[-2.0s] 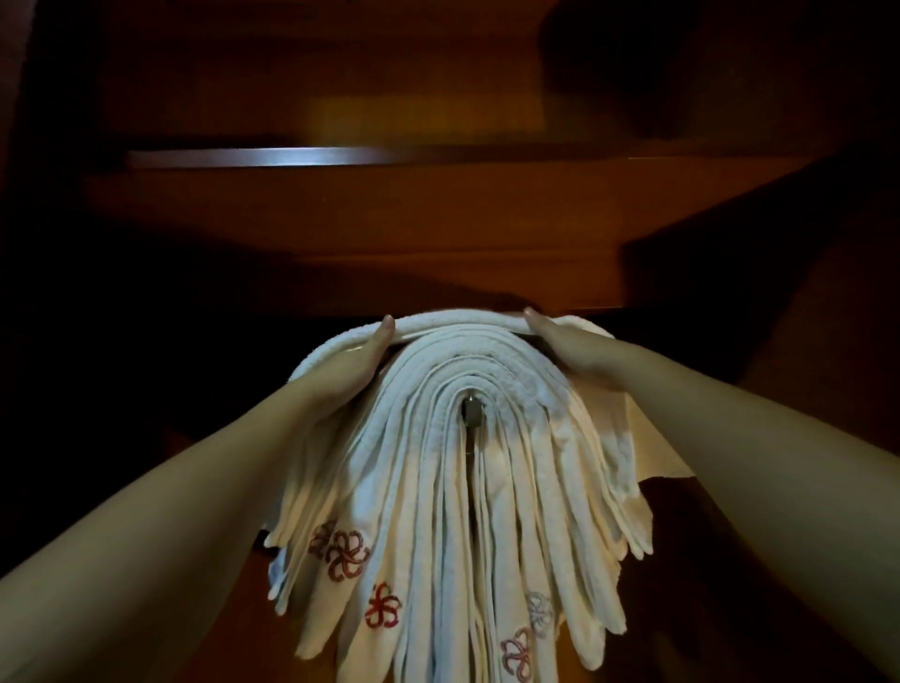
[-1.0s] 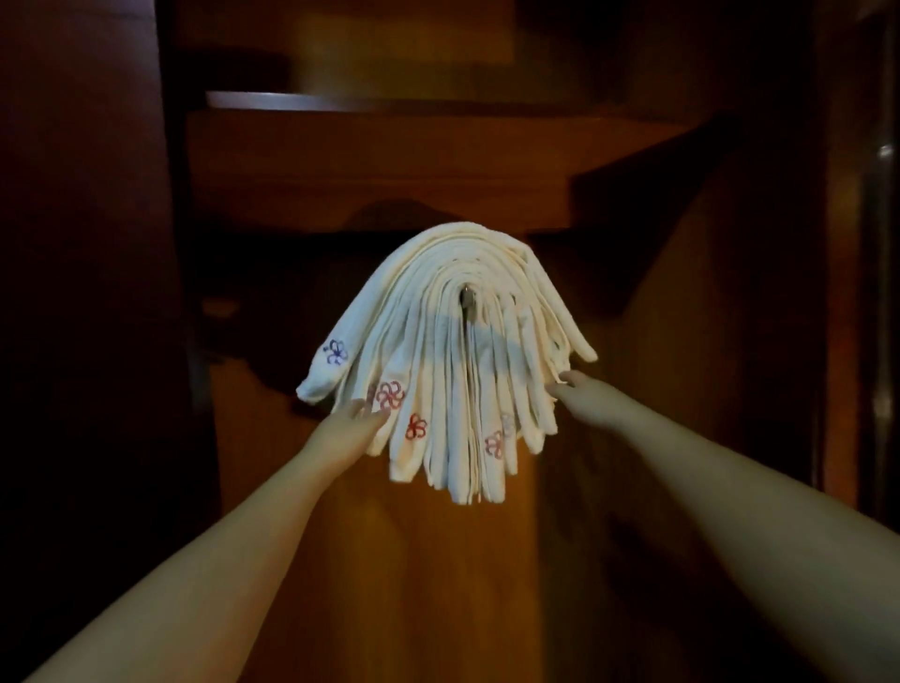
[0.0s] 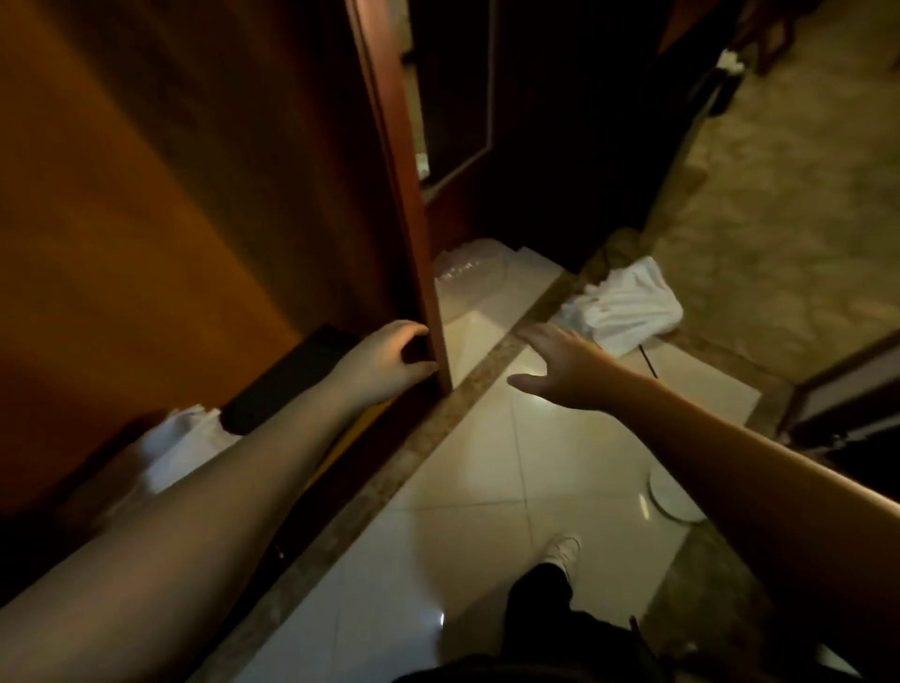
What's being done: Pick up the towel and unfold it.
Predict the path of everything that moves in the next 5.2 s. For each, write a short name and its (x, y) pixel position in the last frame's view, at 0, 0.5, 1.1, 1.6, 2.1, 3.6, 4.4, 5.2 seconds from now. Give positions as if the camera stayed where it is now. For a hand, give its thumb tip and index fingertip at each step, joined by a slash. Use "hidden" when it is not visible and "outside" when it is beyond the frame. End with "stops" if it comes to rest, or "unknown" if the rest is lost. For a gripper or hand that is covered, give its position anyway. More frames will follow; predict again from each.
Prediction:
white towel with dark red flower: (644, 315) (644, 315) (644, 315) (644, 315) (643, 341) (691, 222) (600, 199) (476, 321)
left hand: (439, 358)/(426, 322) (588, 326)/(576, 307) (615, 276)/(613, 272) (621, 331)/(619, 331) (615, 359)/(612, 355) (646, 183)/(655, 180) (524, 111)/(516, 126) (289, 255)/(271, 263)
right hand: (503, 379)/(517, 330) (649, 362)/(655, 343) (661, 311)/(669, 316) (641, 344)/(640, 352) (626, 359)/(623, 358) (778, 214)/(770, 223) (748, 136)/(746, 118) (647, 148)/(634, 156)

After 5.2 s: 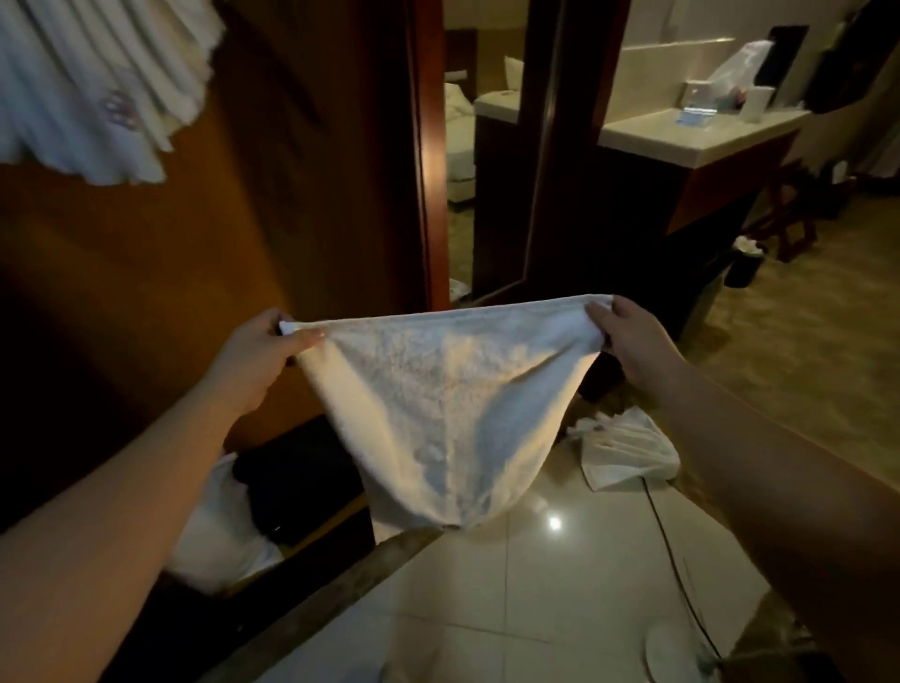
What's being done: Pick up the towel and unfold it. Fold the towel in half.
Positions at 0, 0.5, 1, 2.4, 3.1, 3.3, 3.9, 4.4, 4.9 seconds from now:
white towel with dark red flower: (450, 408) (250, 524) (51, 657) outside (159, 603) (168, 601) outside outside outside
left hand: (318, 332)/(304, 335) outside outside outside/(22, 575) (33, 565)/(83, 466) outside outside outside unknown
right hand: (588, 303)/(582, 306) (408, 347)/(402, 351) (160, 534)/(192, 527) (69, 534)/(39, 567) (85, 438)/(47, 460) (174, 405)/(112, 429) outside/(59, 334) outside outside

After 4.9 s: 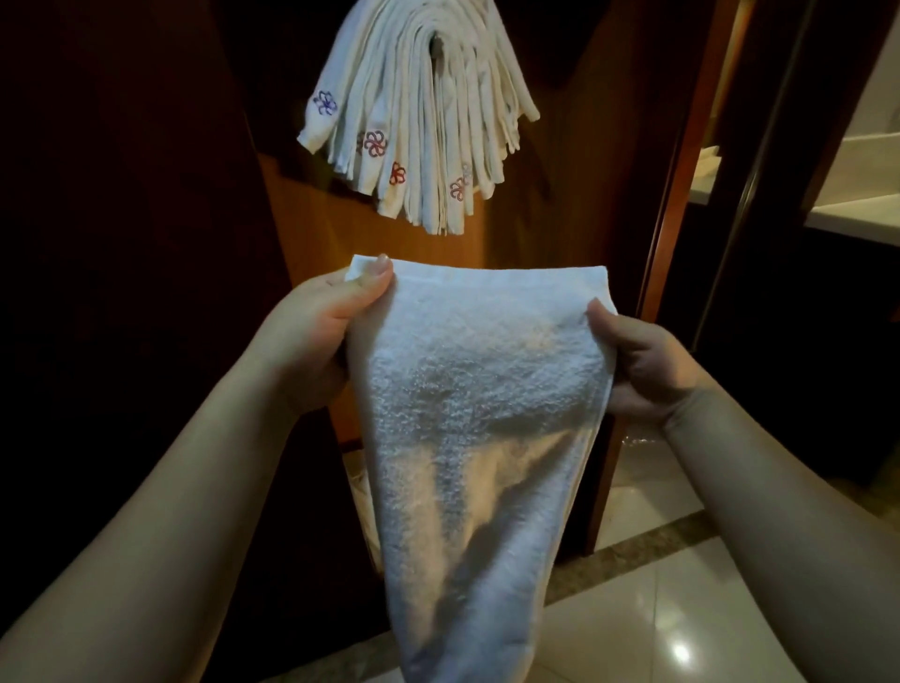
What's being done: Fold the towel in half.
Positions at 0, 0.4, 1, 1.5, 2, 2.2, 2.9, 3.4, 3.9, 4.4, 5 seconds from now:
white towel with dark red flower: (475, 451) (499, 472) hidden hidden (477, 456) (489, 450) (508, 482) (476, 449) (464, 436) (463, 443) (470, 383)
left hand: (392, 261)/(423, 279) (410, 355)/(435, 357) unknown
right hand: (577, 299)/(523, 306) (552, 342)/(512, 345) unknown

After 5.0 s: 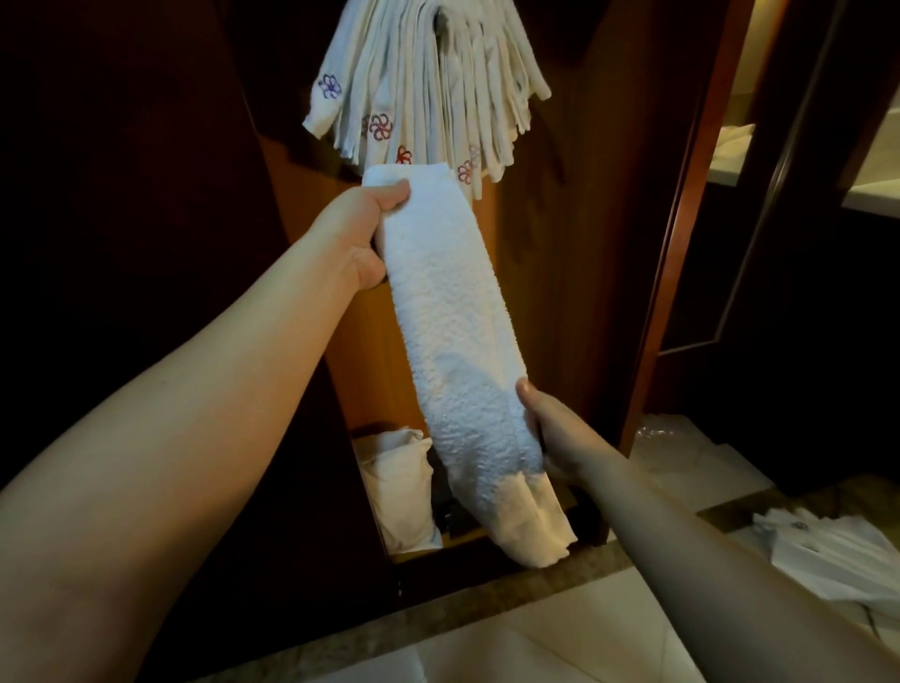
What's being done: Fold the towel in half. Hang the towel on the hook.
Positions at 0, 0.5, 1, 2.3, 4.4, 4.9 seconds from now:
white towel with dark red flower: (461, 366) (476, 435) (513, 412) (487, 358) (522, 177) (527, 132)
left hand: (420, 200)/(416, 210) (425, 235)/(402, 245) (515, 373)/(503, 381) (513, 425)/(492, 405) (409, 247)/(479, 266) (422, 138)/(419, 160)
right hand: (508, 372)/(475, 396) (485, 414)/(469, 419) (524, 358)/(495, 375) (486, 353)/(477, 369) (566, 137)/(572, 143) (643, 99)/(634, 117)

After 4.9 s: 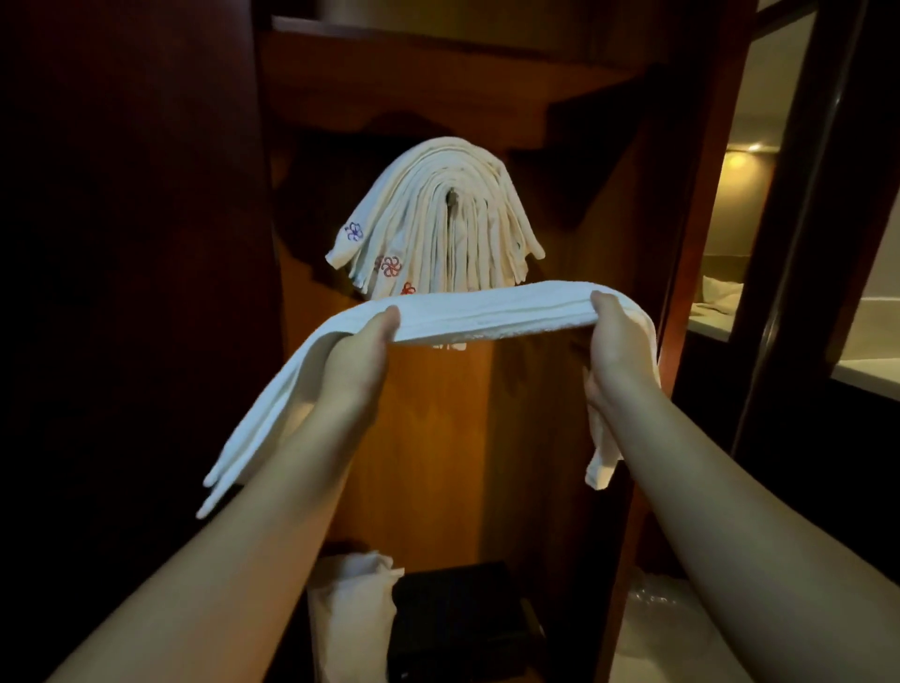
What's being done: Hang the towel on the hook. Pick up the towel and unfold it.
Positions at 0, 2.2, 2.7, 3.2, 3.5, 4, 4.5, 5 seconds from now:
white towel with dark red flower: (485, 310) hidden (446, 131) (444, 130) (444, 130) hidden hidden hidden

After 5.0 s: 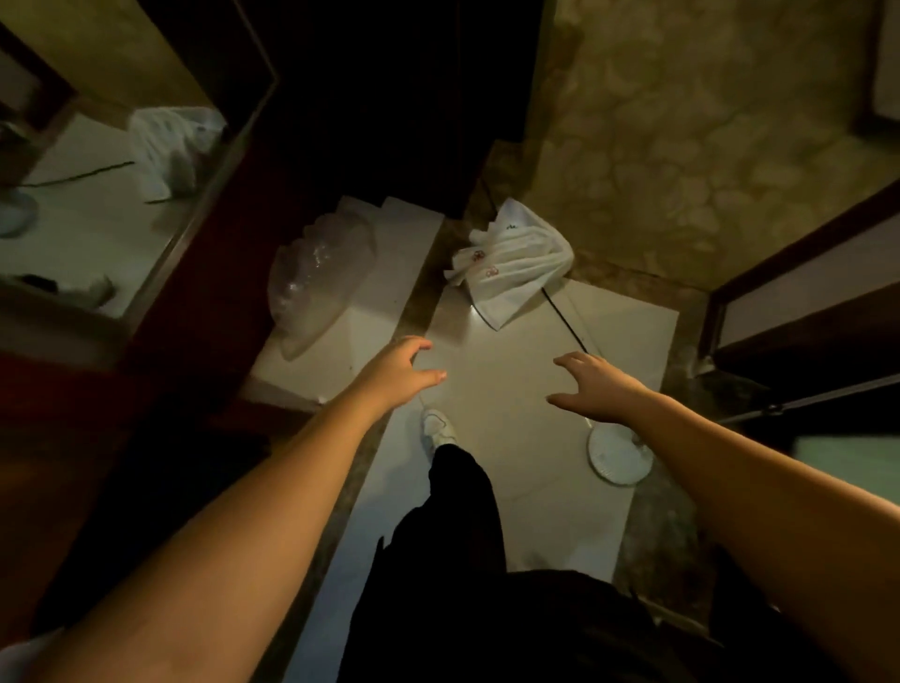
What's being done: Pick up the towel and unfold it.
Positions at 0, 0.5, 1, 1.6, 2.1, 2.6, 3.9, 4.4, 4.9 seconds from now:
white towel with dark embroidery: (523, 275) (523, 275) (523, 275) (527, 264) (513, 209) (500, 232) outside hidden hidden
left hand: (444, 373)/(432, 342) (470, 279)/(462, 271) (485, 288)/(476, 292) (489, 287)/(491, 285) (526, 246)/(517, 247) (492, 229)/(500, 241) outside unknown
right hand: (546, 397)/(556, 358) (529, 306)/(544, 301) (518, 299)/(532, 309) (531, 296)/(531, 295) (531, 233)/(530, 233) (490, 225)/(492, 229) (451, 658)/(402, 625) outside unknown

